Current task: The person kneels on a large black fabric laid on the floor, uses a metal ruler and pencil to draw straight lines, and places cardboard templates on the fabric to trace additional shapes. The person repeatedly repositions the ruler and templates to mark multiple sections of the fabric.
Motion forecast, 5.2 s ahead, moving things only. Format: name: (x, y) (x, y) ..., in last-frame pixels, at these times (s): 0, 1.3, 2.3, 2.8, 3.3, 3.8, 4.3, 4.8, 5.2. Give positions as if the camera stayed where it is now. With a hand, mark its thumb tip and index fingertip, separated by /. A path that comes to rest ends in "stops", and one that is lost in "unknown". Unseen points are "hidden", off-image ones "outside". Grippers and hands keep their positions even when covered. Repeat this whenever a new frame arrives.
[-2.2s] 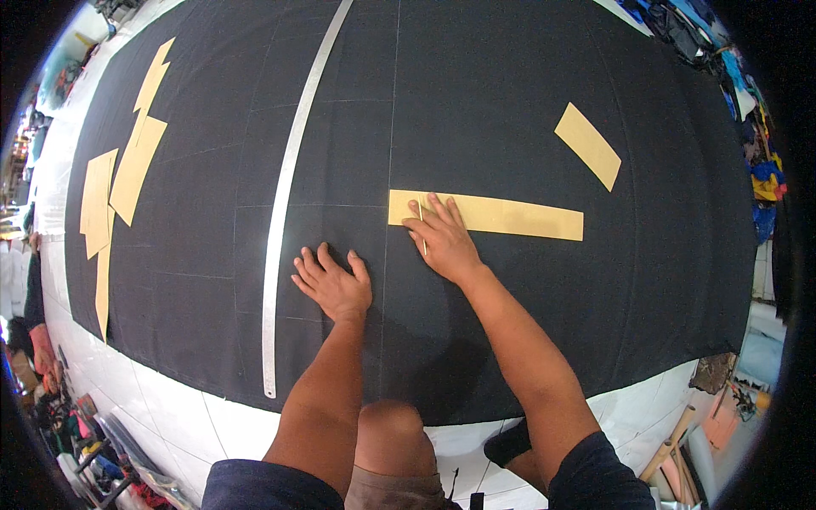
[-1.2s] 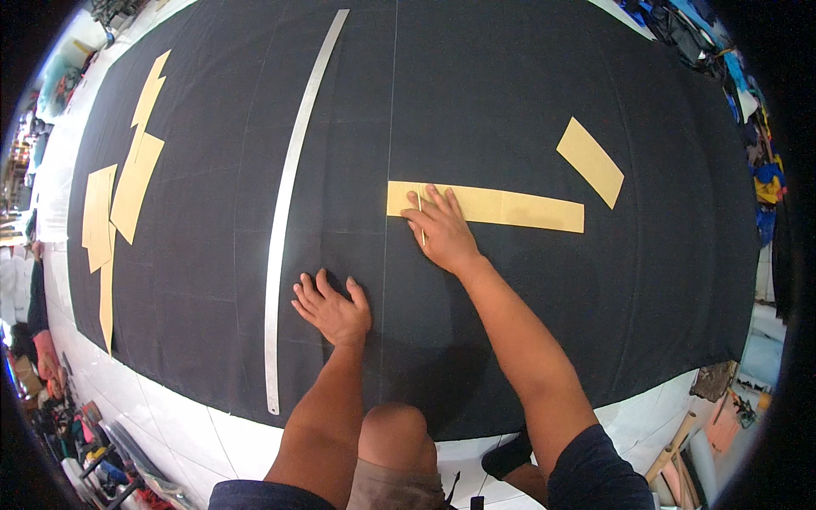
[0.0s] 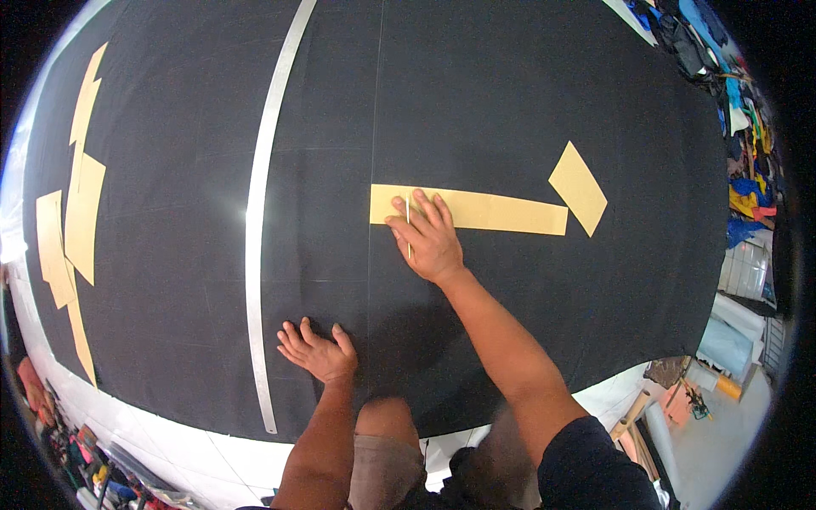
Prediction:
long cardboard strip template: (469, 210) (489, 178) (486, 178) (493, 177) (498, 179) (503, 181) stops
yellow pencil: (408, 229) (398, 174) (576, 208) (552, 215) (547, 214) (566, 217) (572, 200) (563, 197) (561, 199)
left hand: (335, 327)/(302, 319) (405, 202)/(397, 180) (388, 204)/(379, 179) (392, 202)/(383, 176) (411, 187)/(391, 164) (544, 211)/(545, 186) (540, 219)/(546, 196) stops
right hand: (397, 234)/(392, 220) (395, 197)/(386, 170) (566, 204)/(571, 196) (541, 213)/(544, 201) (538, 212)/(542, 201) (561, 215)/(562, 200) (571, 197)/(568, 191) (564, 197)/(563, 192) (562, 201)/(561, 195)

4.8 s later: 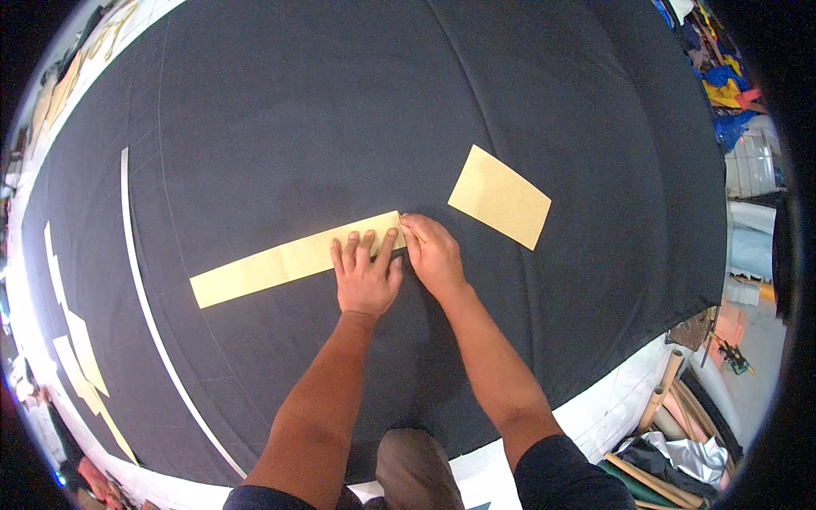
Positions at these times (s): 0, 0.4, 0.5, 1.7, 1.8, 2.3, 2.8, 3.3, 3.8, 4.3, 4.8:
long cardboard strip template: (296, 259) (296, 259) (296, 259) (241, 294) stops
long metal ruler: (149, 321) (149, 321) (149, 321) (158, 321) (155, 324) (157, 358) (384, 353) (386, 308) (409, 316) (406, 316) (407, 347)
left hand: (398, 260)/(392, 231) (397, 260)/(391, 231) (398, 260)/(392, 231) (214, 427)/(192, 410) (211, 428)/(191, 410) (199, 431)/(184, 410) (429, 377)/(411, 369) (380, 313)/(366, 271) (384, 287)/(377, 212) (380, 283)/(372, 210) (369, 268)/(361, 194)
right hand: (406, 228)/(406, 220) (405, 233)/(404, 225) (410, 232)/(409, 224) (523, 391)/(515, 388) (504, 398)/(498, 393) (404, 457)/(394, 443) (447, 445)/(463, 416) (439, 462)/(451, 448) (445, 463)/(456, 458) stops

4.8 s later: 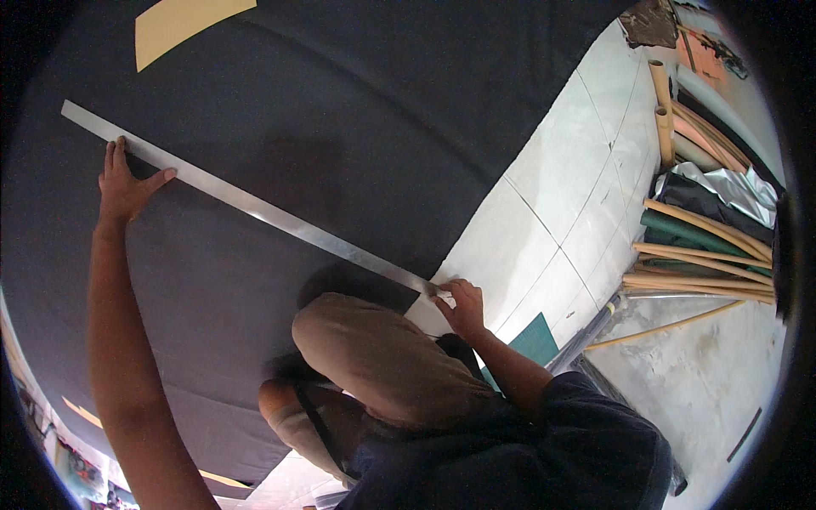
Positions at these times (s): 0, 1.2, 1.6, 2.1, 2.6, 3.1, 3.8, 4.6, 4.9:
long metal ruler: (255, 207) (257, 212) (252, 207) (223, 188) (223, 188) (237, 196) (231, 185) (223, 179) (248, 190)
left hand: (169, 175)/(119, 138) (173, 179)/(119, 143) (171, 179)/(118, 145) (182, 182)/(123, 142) (180, 182)/(122, 143) (173, 180)/(120, 142) (190, 181)/(127, 138) stops
right hand: (435, 299)/(441, 288) (435, 304)/(441, 294) (435, 299)/(441, 290) (438, 299)/(446, 288) (439, 300)/(446, 288) (437, 297)/(443, 288) (277, 134)/(270, 137) (115, 121)/(116, 117) (184, 160)/(181, 153)

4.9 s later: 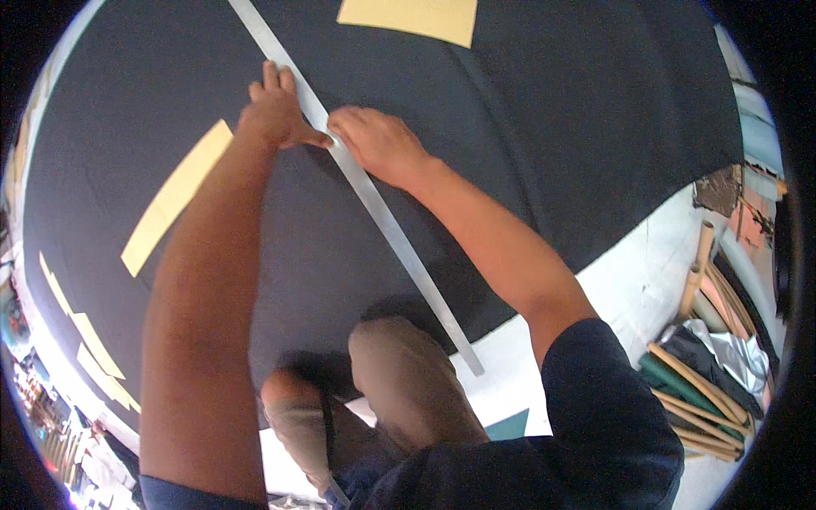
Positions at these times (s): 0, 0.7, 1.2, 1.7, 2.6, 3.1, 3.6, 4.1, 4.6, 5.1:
long metal ruler: (366, 191) (358, 194) (355, 198) (352, 193) (351, 189) (338, 215) (347, 203) (350, 188) (353, 218) (356, 216)
left hand: (320, 146)/(283, 67) (306, 137)/(271, 65) (306, 136)/(270, 63) (302, 136)/(268, 64) (312, 140)/(274, 69) (241, 349)/(229, 336) (329, 454)/(320, 449) (342, 455)/(338, 450) (301, 467)/(286, 457) (289, 450)/(276, 441)
right hand: (338, 132)/(336, 123) (474, 355)/(471, 346) (475, 343)/(474, 335) (463, 353)/(463, 343) (446, 203)/(439, 185) (457, 360)/(473, 348) (453, 327)/(465, 323) (458, 310)/(463, 299) (452, 328)/(461, 318) (452, 325)/(460, 315)

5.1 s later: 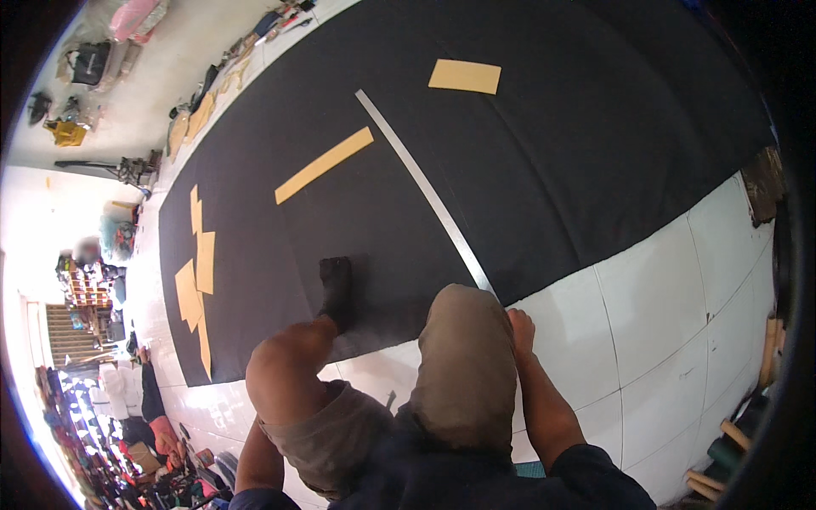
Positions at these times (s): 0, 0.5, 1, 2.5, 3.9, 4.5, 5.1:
long metal ruler: (436, 204) (441, 205) (477, 230) (429, 257) (403, 287) (424, 304) (438, 310)
left hand: (306, 376)/(301, 368) (321, 294)/(314, 284) (337, 220)/(326, 203) (347, 198)/(338, 179) (421, 277)/(452, 256) (419, 299)/(471, 282) (443, 300)/(489, 288)
right hand: (498, 322)/(507, 317) (505, 334)/(514, 326) (570, 388)/(582, 378) (344, 331)/(344, 345) (337, 316)/(343, 324) (345, 332)/(347, 344) (350, 334)/(348, 346)

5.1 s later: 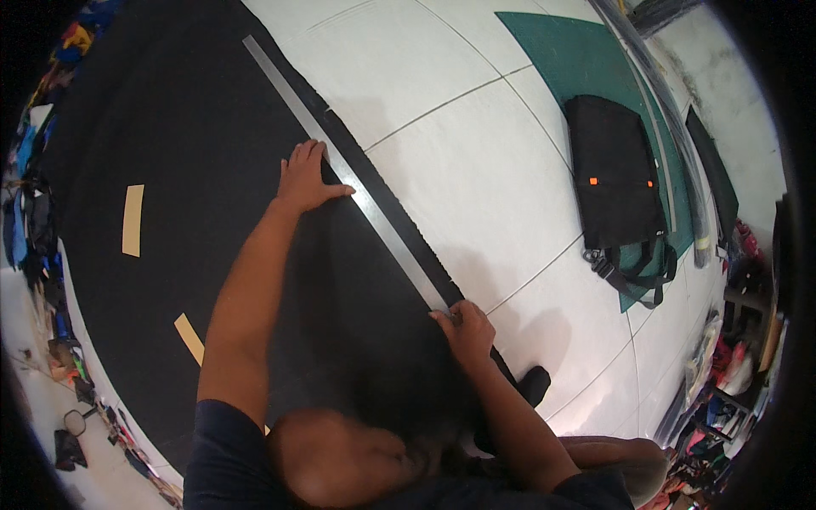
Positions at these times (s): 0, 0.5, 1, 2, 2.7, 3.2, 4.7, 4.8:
long metal ruler: (358, 194) (374, 216) (373, 215) (366, 203) (367, 201) (366, 200) (370, 210) (370, 210)

